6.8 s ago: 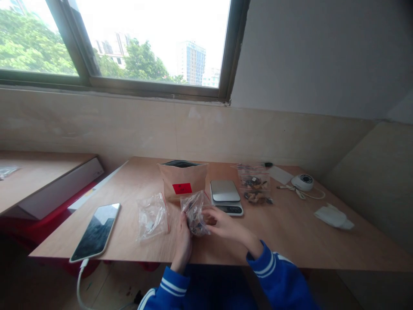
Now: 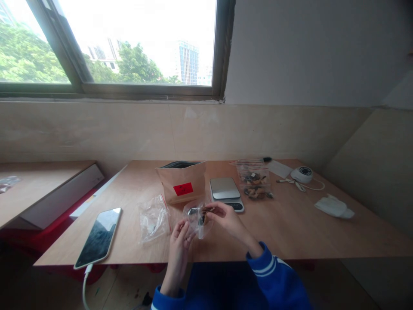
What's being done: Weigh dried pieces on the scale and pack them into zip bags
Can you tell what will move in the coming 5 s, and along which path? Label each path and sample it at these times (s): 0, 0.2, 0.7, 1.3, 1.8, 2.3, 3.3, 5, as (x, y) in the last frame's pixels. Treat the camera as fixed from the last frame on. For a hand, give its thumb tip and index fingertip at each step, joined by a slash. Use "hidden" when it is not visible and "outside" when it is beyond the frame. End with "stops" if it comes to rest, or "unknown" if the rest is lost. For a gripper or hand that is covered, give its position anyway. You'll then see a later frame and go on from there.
clear zip bag: (197, 220) (195, 217) (197, 220) (197, 221) (200, 225) (197, 229) (188, 222) (148, 218)
brown and black dried pieces: (204, 213) (205, 212) (190, 158) hidden hidden hidden hidden hidden
left hand: (190, 224)/(187, 221) (190, 225)/(186, 223) (191, 227)/(188, 226) (191, 228)/(188, 227) (196, 234)/(195, 227) (190, 225)/(187, 217) (179, 222)/(171, 211) (142, 210)/(130, 210)
right hand: (206, 214)/(205, 208) (210, 210)/(209, 204) (194, 162)/(193, 157) (189, 169)/(183, 169) (203, 216)/(196, 211) (198, 227)/(194, 219) (193, 200)/(201, 189) (246, 189)/(242, 189)

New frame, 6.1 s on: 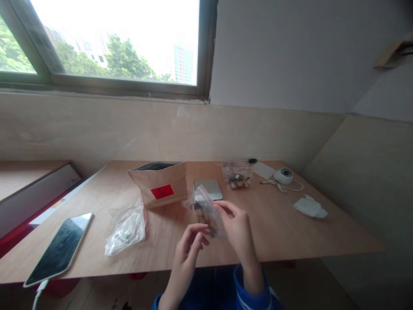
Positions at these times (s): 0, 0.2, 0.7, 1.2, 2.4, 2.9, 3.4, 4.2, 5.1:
clear zip bag: (205, 212) (190, 218) (182, 227) (199, 232) (185, 218) (181, 211) (180, 214) (180, 217) (182, 217)
brown dried pieces: hidden hidden hidden hidden hidden (198, 184) (158, 165) hidden hidden
left hand: (200, 235)/(207, 231) (194, 236)/(199, 234) (186, 235)/(190, 244) (192, 254)/(194, 273) unknown
right hand: (216, 205)/(212, 206) (200, 221)/(195, 221) (188, 235)/(188, 239) (214, 210)/(213, 212) (180, 218)/(180, 212) (197, 187)/(198, 180) (158, 169)/(153, 164) (167, 173)/(159, 165) (176, 219)/(176, 225)

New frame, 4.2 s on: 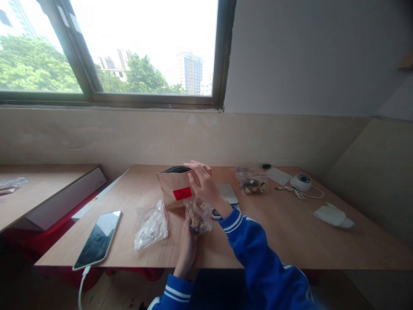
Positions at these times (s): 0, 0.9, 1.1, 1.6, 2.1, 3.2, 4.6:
left hand: (191, 214)/(195, 206) (194, 218)/(195, 214) stops
right hand: (191, 175)/(183, 168) (196, 219)/(195, 224) (198, 216)/(200, 219) (199, 222)/(199, 221) (211, 210)/(208, 209) (183, 175)/(176, 165) (215, 199)/(218, 196)

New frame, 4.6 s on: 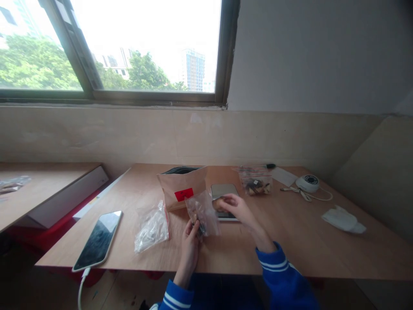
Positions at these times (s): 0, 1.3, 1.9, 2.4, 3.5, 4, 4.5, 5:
clear zip bag: (202, 215) (206, 219) (206, 215) (205, 215) (208, 216) (207, 219) (206, 222) (204, 226)
dark dried pieces: hidden hidden hidden (203, 216) (209, 214) (207, 172) hidden hidden
left hand: (199, 222)/(198, 215) (199, 221)/(200, 219) (199, 225)/(198, 215) (203, 225)/(199, 218) (197, 223)/(198, 225) unknown
right hand: (218, 202)/(220, 198) (207, 214)/(204, 210) (207, 220)/(206, 212) (206, 228)/(200, 216) (209, 218)/(207, 210) (208, 175)/(208, 167) (183, 175)/(180, 166) (207, 231)/(211, 222)

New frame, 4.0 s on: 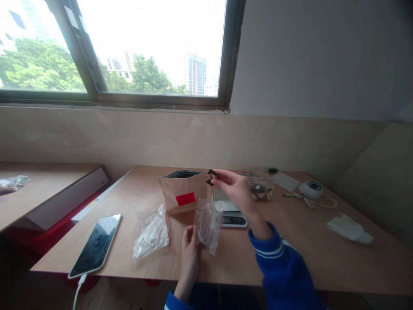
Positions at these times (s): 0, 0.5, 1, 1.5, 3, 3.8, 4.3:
clear zip bag: (209, 225) (209, 228) (206, 233) (208, 233) (214, 243) (145, 238) (154, 229)
right hand: (211, 180)/(211, 171) (186, 180)/(183, 171) (210, 238)/(213, 228) (214, 236)/(218, 225) (197, 246)/(197, 247) (214, 181)/(212, 182) (201, 182)/(194, 178)

